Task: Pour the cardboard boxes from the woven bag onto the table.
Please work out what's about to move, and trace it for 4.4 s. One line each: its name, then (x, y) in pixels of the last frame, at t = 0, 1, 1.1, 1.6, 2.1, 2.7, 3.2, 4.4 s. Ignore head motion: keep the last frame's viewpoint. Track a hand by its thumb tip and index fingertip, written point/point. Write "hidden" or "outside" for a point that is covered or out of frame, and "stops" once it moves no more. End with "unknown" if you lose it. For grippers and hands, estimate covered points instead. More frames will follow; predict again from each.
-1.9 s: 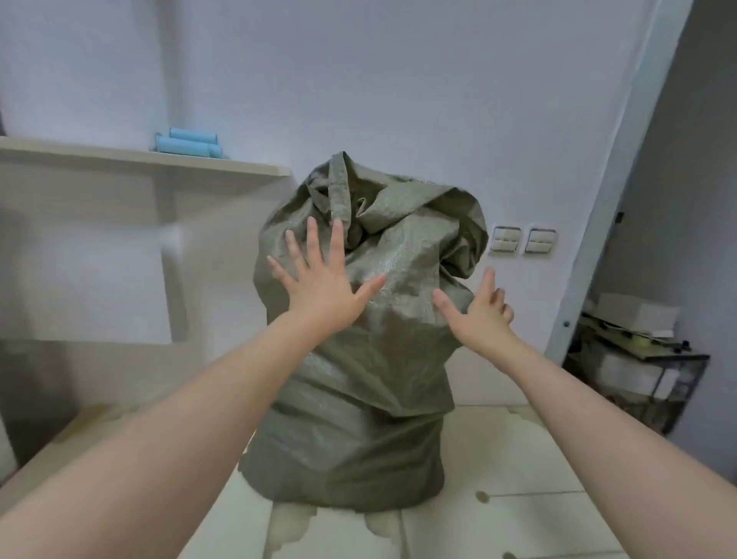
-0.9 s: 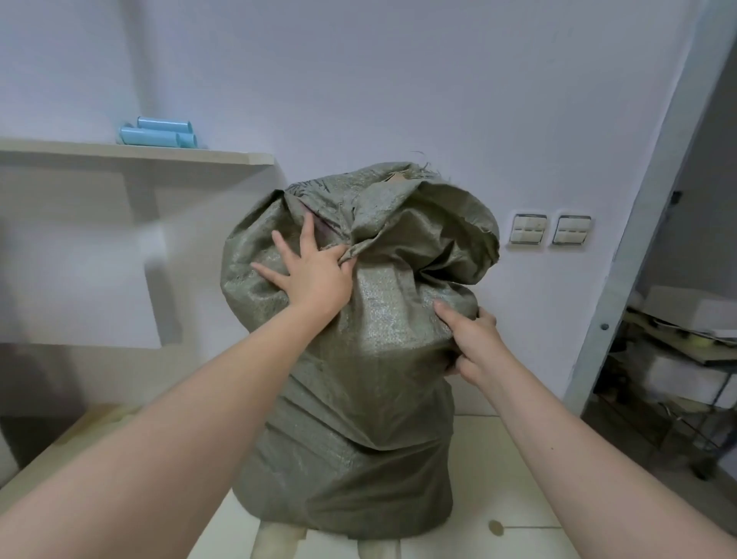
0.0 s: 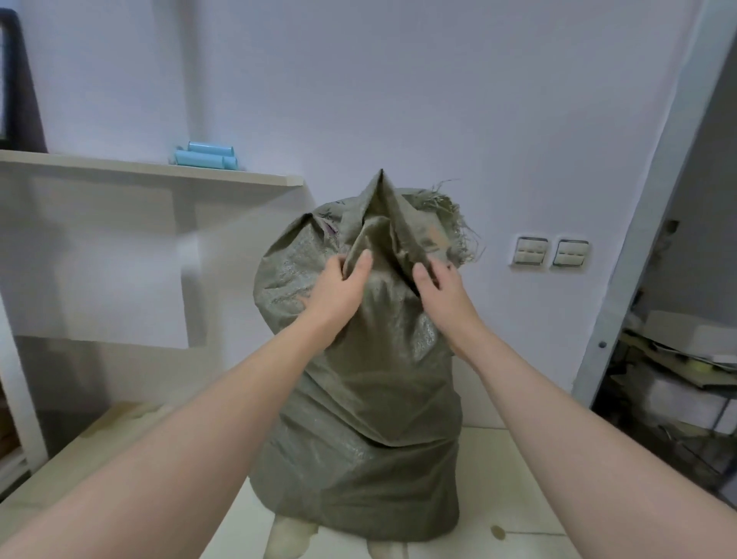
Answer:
green woven bag: (366, 363) (365, 361) (363, 360) (364, 361) (361, 366) (434, 376) (434, 378) (369, 432)
left hand: (370, 249)/(351, 252) (347, 258)/(342, 224) (370, 250)/(351, 222) (380, 244)/(355, 188) (335, 256)/(322, 246) (360, 260)/(327, 240) (319, 347)/(282, 354) (235, 435)/(208, 414)
right hand: (414, 261)/(419, 252) (444, 295)/(437, 311) (444, 288)/(442, 306) (442, 280)/(448, 294) (447, 313)/(436, 332) (528, 263)/(507, 266) (455, 293)/(443, 297) (301, 394)/(298, 397)

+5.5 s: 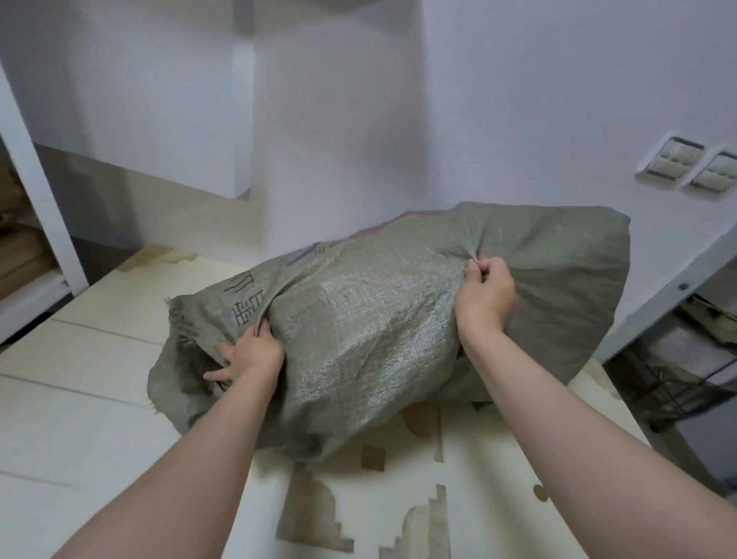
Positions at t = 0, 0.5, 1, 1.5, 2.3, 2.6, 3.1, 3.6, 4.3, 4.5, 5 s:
green woven bag: (409, 317) (427, 320) (549, 292) (509, 265) (481, 284) (487, 288) (470, 279) (438, 280) (428, 271) (431, 259) (454, 256)
left hand: (260, 324)/(256, 329) (285, 332)/(279, 339) (414, 362)/(426, 374) (340, 309)/(354, 328) (379, 242)/(368, 257) (372, 242)/(365, 255) (331, 247)/(330, 261) (268, 174)/(256, 199) outside/(260, 84) (364, 21)/(258, 64) outside
right hand: (475, 263)/(469, 275) (487, 255)/(482, 268) (566, 244)/(566, 251) (461, 262)/(453, 253) (498, 292)/(509, 283) (578, 282)/(636, 295) (655, 204)/(628, 244) (633, 182)/(567, 228) (564, 204)/(570, 213) (567, 198)/(568, 200) (632, 158)/(622, 151)

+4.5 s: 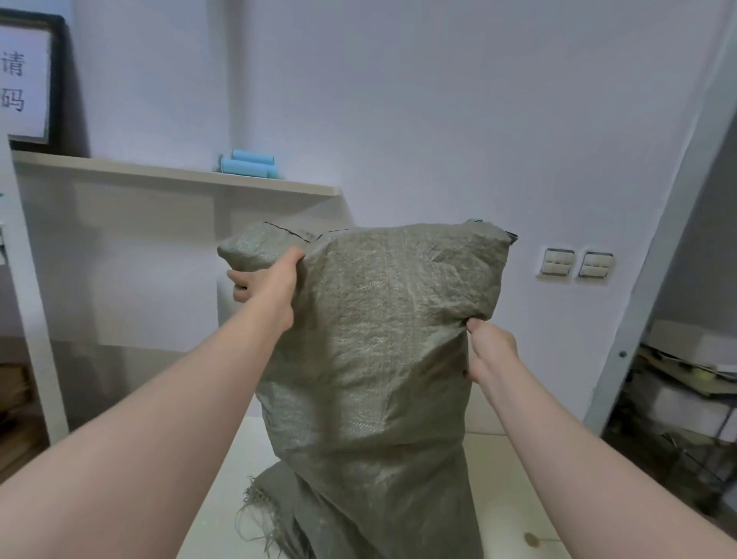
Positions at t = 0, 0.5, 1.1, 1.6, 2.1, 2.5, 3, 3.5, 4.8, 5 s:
green woven bag: (374, 386) (388, 382) (403, 398) (408, 410) (424, 361) (419, 391) (414, 408) (418, 403) (421, 402) (437, 384)
left hand: (296, 248)/(232, 277) (311, 241)/(291, 230) (292, 288)/(270, 267) (265, 267)/(267, 284) (294, 195)/(309, 206) (317, 233)/(299, 253) (424, 281)/(331, 243) (364, 225)/(360, 239) (415, 225)/(393, 238) (428, 179)/(404, 209)
right hand: (463, 319)/(465, 320) (492, 288)/(487, 284) (497, 265)/(544, 271) (544, 246)/(538, 276) (600, 186)/(577, 192) (544, 219)/(558, 232) (482, 260)/(491, 267) (526, 218)/(517, 245) (469, 234)/(472, 251) (504, 183)/(502, 215)

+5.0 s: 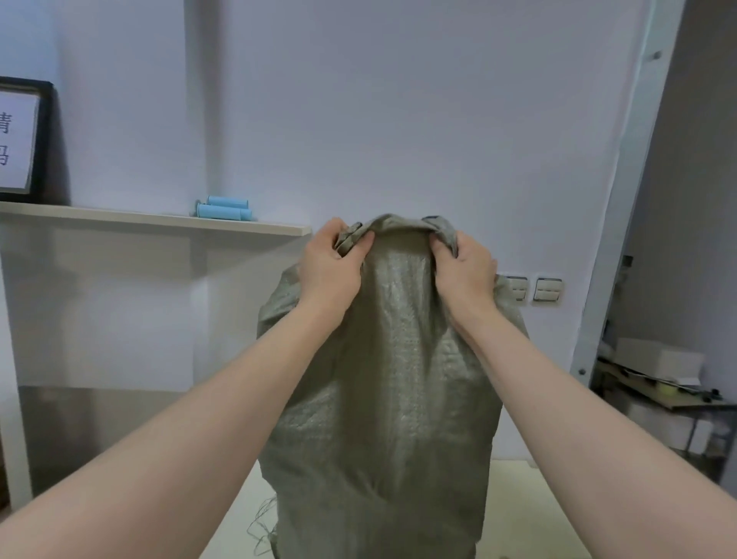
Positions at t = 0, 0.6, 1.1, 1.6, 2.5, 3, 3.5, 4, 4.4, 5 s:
green woven bag: (386, 403) (386, 411) (378, 414) (391, 359) (383, 412) (381, 420) (395, 348) (373, 395) (372, 411) (384, 369)
left hand: (369, 227)/(351, 251) (382, 285)/(392, 251) (398, 297)/(367, 249) (407, 190)/(399, 173) (402, 273)/(404, 264) (376, 280)/(383, 269) (367, 209)/(387, 191) (377, 270)/(378, 276) (383, 322)/(371, 279) (346, 220)/(370, 202)
right hand: (435, 228)/(436, 254) (377, 260)/(420, 240) (385, 266)/(389, 269) (418, 177)/(417, 173) (401, 278)/(424, 250) (434, 283)/(423, 263) (449, 215)/(442, 196) (406, 275)/(400, 287) (405, 338)/(409, 276) (446, 225)/(426, 203)

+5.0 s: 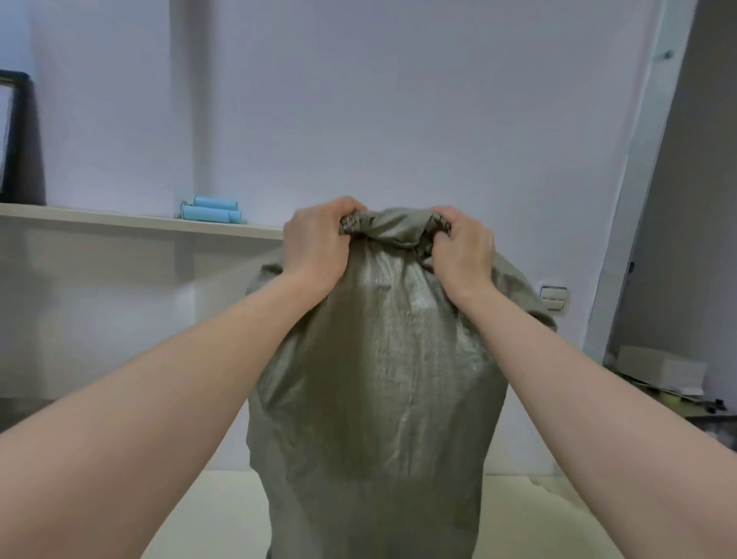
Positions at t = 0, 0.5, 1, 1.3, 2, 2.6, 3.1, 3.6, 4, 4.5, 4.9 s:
green woven bag: (380, 392) (377, 404) (375, 430) (371, 442) (392, 381) (384, 425) (388, 423) (380, 425) (394, 368) (385, 403) (390, 412)
left hand: (339, 225)/(365, 206) (338, 253)/(359, 234) (371, 278)/(383, 266) (368, 330)/(349, 291) (350, 212)/(375, 201) (369, 298)/(372, 281) (383, 328)/(337, 299) (384, 315)/(371, 301) (364, 212)/(373, 215) (341, 283)/(350, 259) (360, 294)/(362, 262)
right hand: (449, 233)/(427, 207) (437, 268)/(417, 249) (407, 307)/(405, 287) (401, 342)/(393, 294) (460, 244)/(432, 211) (430, 298)/(415, 279) (423, 306)/(437, 269) (431, 306)/(416, 281) (457, 223)/(435, 199) (419, 282)/(407, 254) (402, 296)/(406, 287)

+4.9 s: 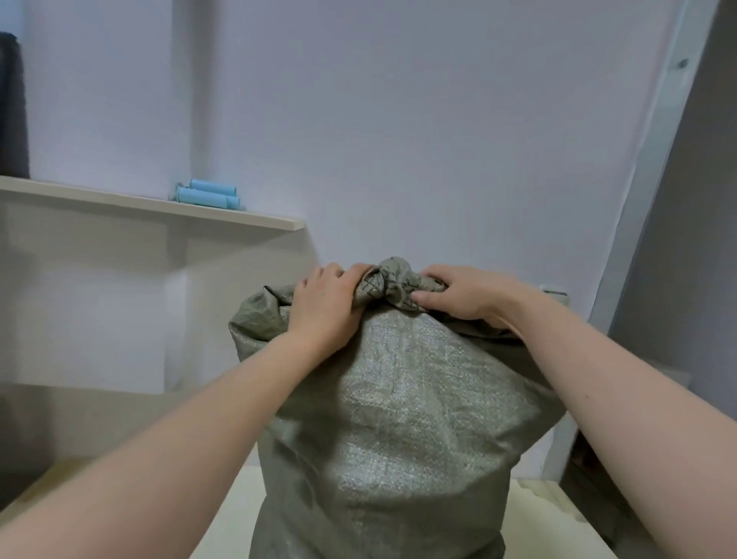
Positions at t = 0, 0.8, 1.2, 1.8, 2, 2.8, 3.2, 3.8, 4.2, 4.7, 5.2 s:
green woven bag: (391, 415) (394, 370) (391, 395) (391, 422) (391, 427) (381, 392) (381, 404) (377, 419) (377, 439) (388, 369) (383, 409)
left hand: (365, 290)/(368, 257) (366, 204)/(388, 194) (366, 274)/(389, 257) (378, 305)/(387, 262) (373, 369)/(386, 265) (358, 285)/(367, 273) (362, 283)/(367, 271) (368, 299)/(356, 272) (340, 338)/(310, 309) (343, 209)/(337, 216) (364, 304)/(340, 293)
right hand: (410, 294)/(413, 285) (460, 226)/(435, 196) (422, 291)/(413, 272) (434, 317)/(419, 274) (440, 311)/(416, 290) (427, 289)/(408, 277) (448, 294)/(459, 300) (377, 330)/(410, 270) (383, 313)/(411, 278) (463, 202)/(460, 182) (395, 310)/(429, 282)

